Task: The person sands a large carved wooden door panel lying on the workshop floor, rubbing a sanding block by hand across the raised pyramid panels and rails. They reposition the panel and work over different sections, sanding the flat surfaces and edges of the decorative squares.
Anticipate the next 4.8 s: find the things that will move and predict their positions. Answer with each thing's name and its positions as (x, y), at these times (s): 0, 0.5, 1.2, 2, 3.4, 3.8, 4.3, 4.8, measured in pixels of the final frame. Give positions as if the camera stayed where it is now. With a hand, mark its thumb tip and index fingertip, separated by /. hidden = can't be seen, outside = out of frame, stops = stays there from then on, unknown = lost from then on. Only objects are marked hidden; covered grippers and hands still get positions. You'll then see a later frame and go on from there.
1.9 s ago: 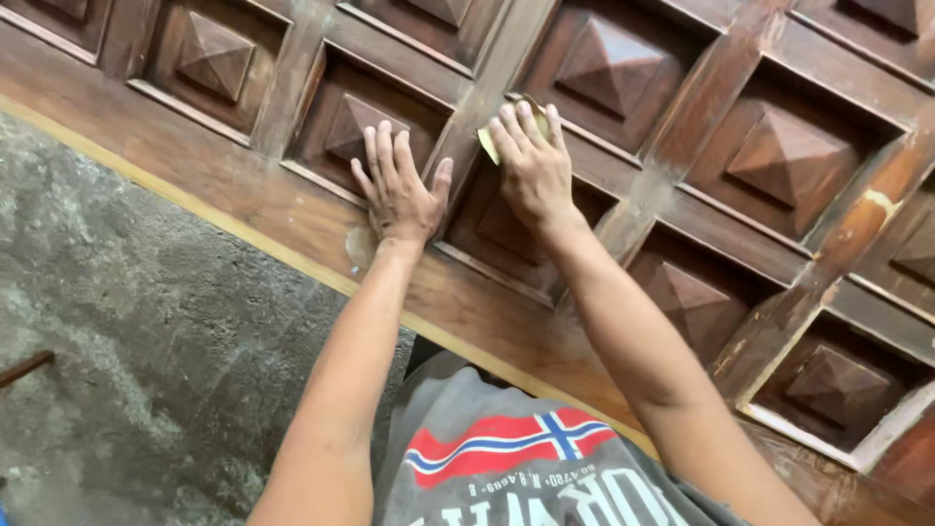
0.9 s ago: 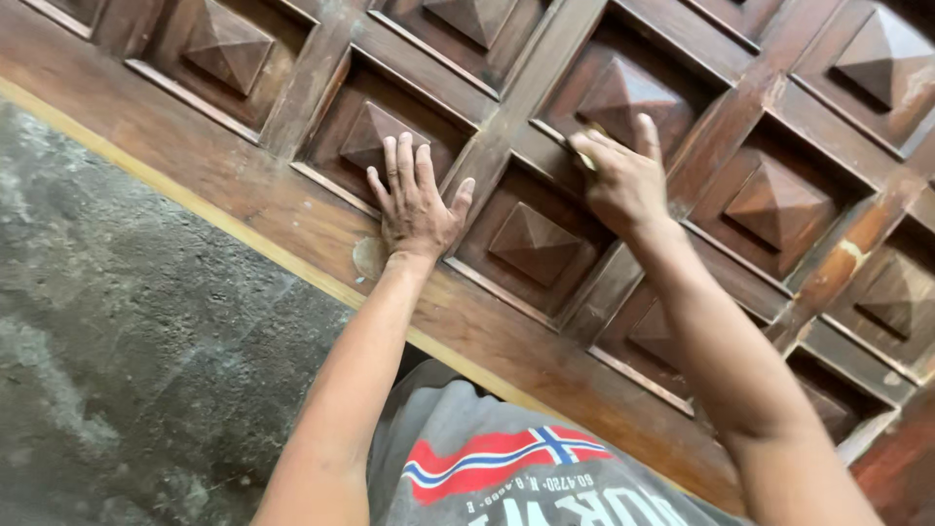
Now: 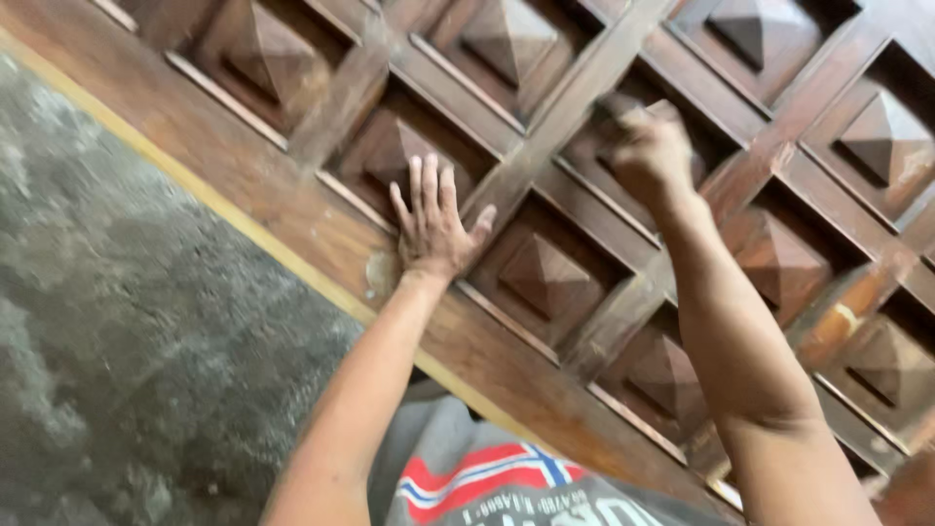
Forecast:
folded yellowish sandpaper: (622, 113) (653, 75) (743, 135) (746, 148) (681, 93) (701, 107) (694, 104) (687, 100)
left hand: (491, 210)/(445, 165) (487, 208)/(444, 165) (487, 213)/(443, 170) (482, 215)/(439, 173) stops
right hand: (602, 143)/(588, 128) (648, 106)/(638, 95) (749, 128)/(748, 131) (733, 149)/(736, 140) (673, 109)/(687, 101) (681, 100)/(696, 87) (658, 105)/(675, 103) (669, 103)/(686, 95)

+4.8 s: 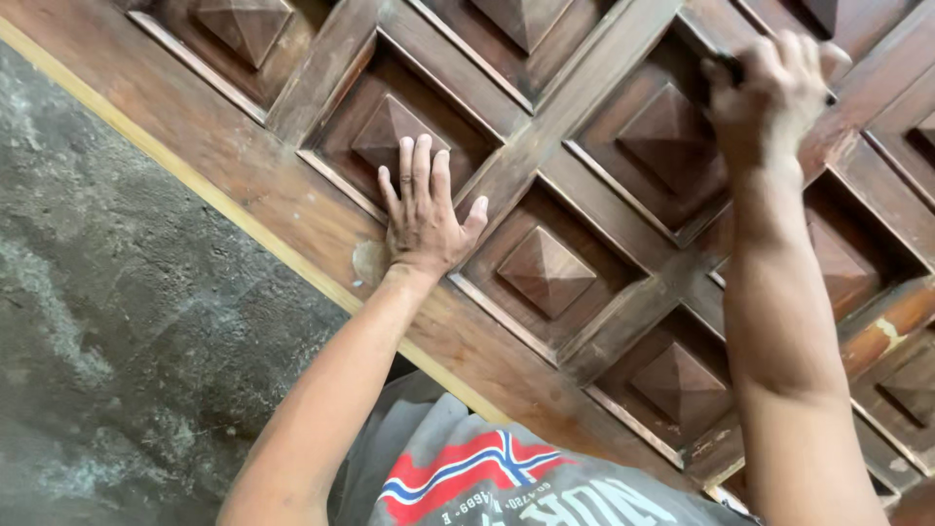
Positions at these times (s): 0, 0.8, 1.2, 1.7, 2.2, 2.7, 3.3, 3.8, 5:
folded yellowish sandpaper: (735, 69) (742, 71) (710, 76) (687, 28) (651, 61) (717, 166) (655, 278) (602, 366) (558, 510)
left hand: (481, 202)/(441, 148) (481, 202)/(439, 150) (480, 198)/(439, 146) (478, 196)/(438, 145) (480, 193)/(440, 140) (479, 193)/(438, 144) (481, 191)/(440, 140) (491, 177)/(444, 126) (558, 486)/(579, 481)
right hand: (713, 71)/(735, 62) (699, 56)/(727, 53) (691, 50)/(694, 52) (684, 36)/(698, 6) (681, 85)/(667, 82) (708, 180)/(693, 174) (686, 269)/(687, 240) (595, 381)/(589, 356) outside

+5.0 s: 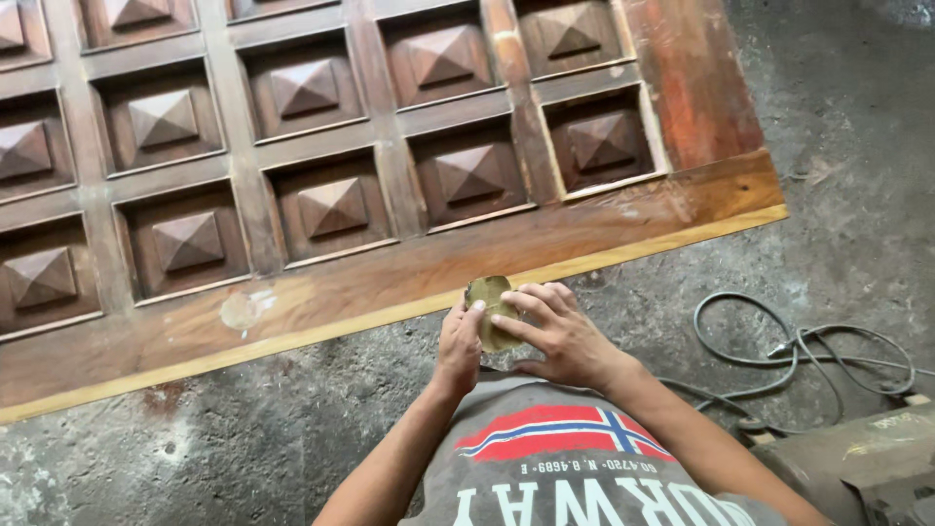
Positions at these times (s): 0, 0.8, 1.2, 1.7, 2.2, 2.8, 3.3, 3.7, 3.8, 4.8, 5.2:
folded yellowish sandpaper: (492, 311) (810, 214) (845, 116) outside outside outside outside outside outside outside outside
left hand: (485, 303)/(498, 289) (808, 203)/(810, 204) (835, 106)/(841, 105) outside outside outside (633, 47)/(627, 63) (610, 40)/(610, 66) stops
right hand: (516, 370)/(494, 320) (825, 239)/(821, 217) (858, 140)/(851, 107) outside outside outside outside outside outside outside outside

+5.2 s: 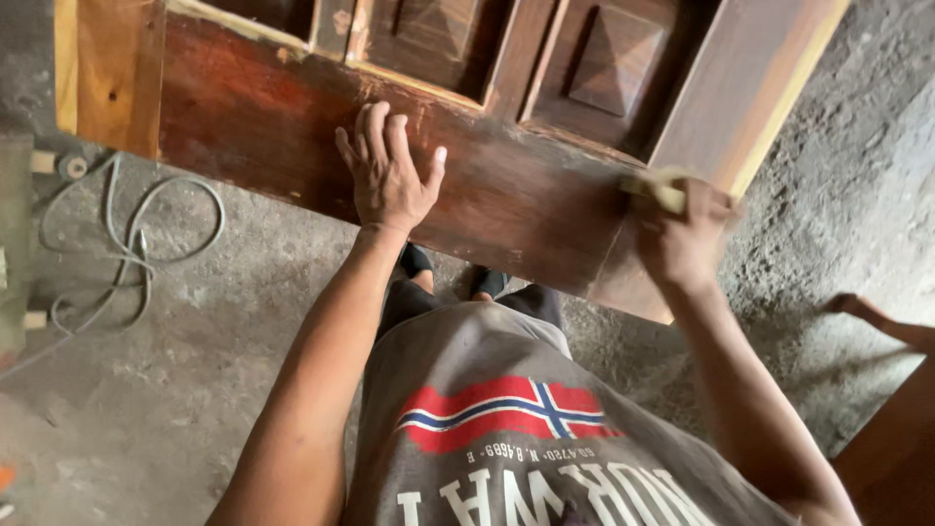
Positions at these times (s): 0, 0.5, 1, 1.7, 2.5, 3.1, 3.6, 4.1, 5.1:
folded yellowish sandpaper: (665, 193) (648, 171) (575, 145) (590, 160) (517, 140) (522, 99) (560, 46) (521, 241) (481, 113)
left hand: (441, 149)/(400, 116) (441, 150)/(399, 118) (439, 147)/(397, 112) (443, 151)/(401, 114) (444, 146)/(401, 111) (449, 148)/(405, 113) (455, 144)/(410, 107) (521, 255)/(543, 251) (517, 102)/(525, 60)
right hand: (632, 192)/(623, 186) (606, 182)/(597, 154) (584, 181)/(571, 152) (572, 175)/(567, 147) (513, 154)/(506, 116) (500, 103)/(503, 66) (530, 34)/outside (528, 233)/(532, 231) (683, 105)/(737, 57)

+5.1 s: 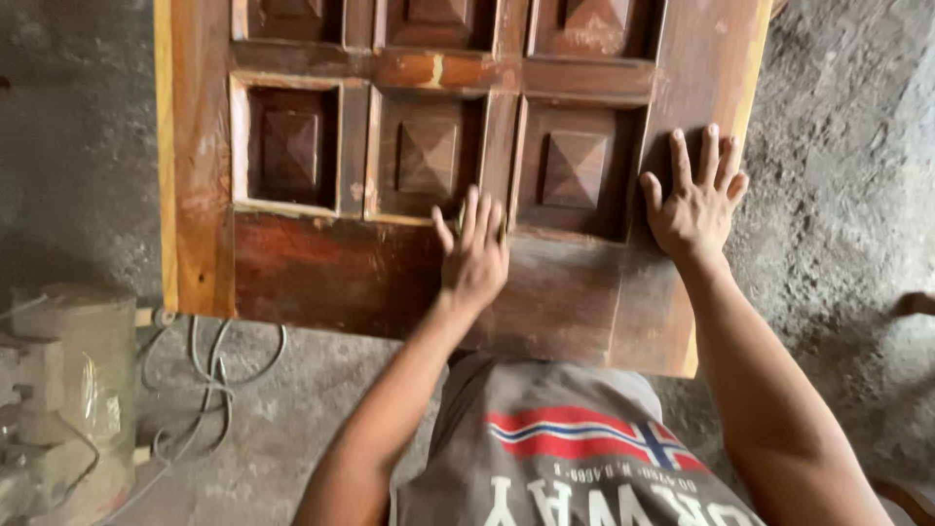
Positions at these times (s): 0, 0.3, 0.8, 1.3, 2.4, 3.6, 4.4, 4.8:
folded yellowish sandpaper: (476, 222) (487, 178) (485, 183) (498, 120) (480, 215) (489, 112) (441, 90) (421, 91)
left hand: (504, 207)/(502, 175) (508, 164)/(501, 136) (508, 179)/(507, 143) (516, 169)/(516, 138) (506, 212)/(496, 188) (514, 139)/(502, 109) (464, 108)/(460, 79) (451, 99)/(455, 83)

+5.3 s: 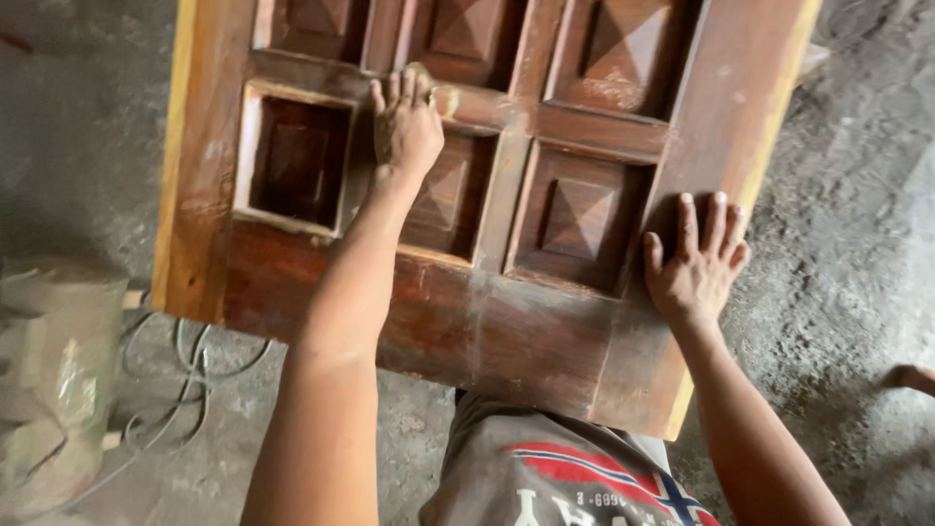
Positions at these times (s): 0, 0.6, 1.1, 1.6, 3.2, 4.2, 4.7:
folded yellowish sandpaper: (412, 88) (471, 278) (484, 341) (618, 355) (688, 148) (667, 332) (683, 261)
left hand: (450, 90)/(448, 75) (492, 283)/(492, 252) (491, 346)/(486, 332) (597, 356)/(595, 351) (483, 328)/(436, 369) stops
right hand: (650, 239)/(688, 197) (645, 224)/(682, 183) (620, 243)/(646, 199) (635, 344)/(614, 326) (655, 231)/(644, 210) (738, 285)/(679, 276) (718, 241)/(659, 236)

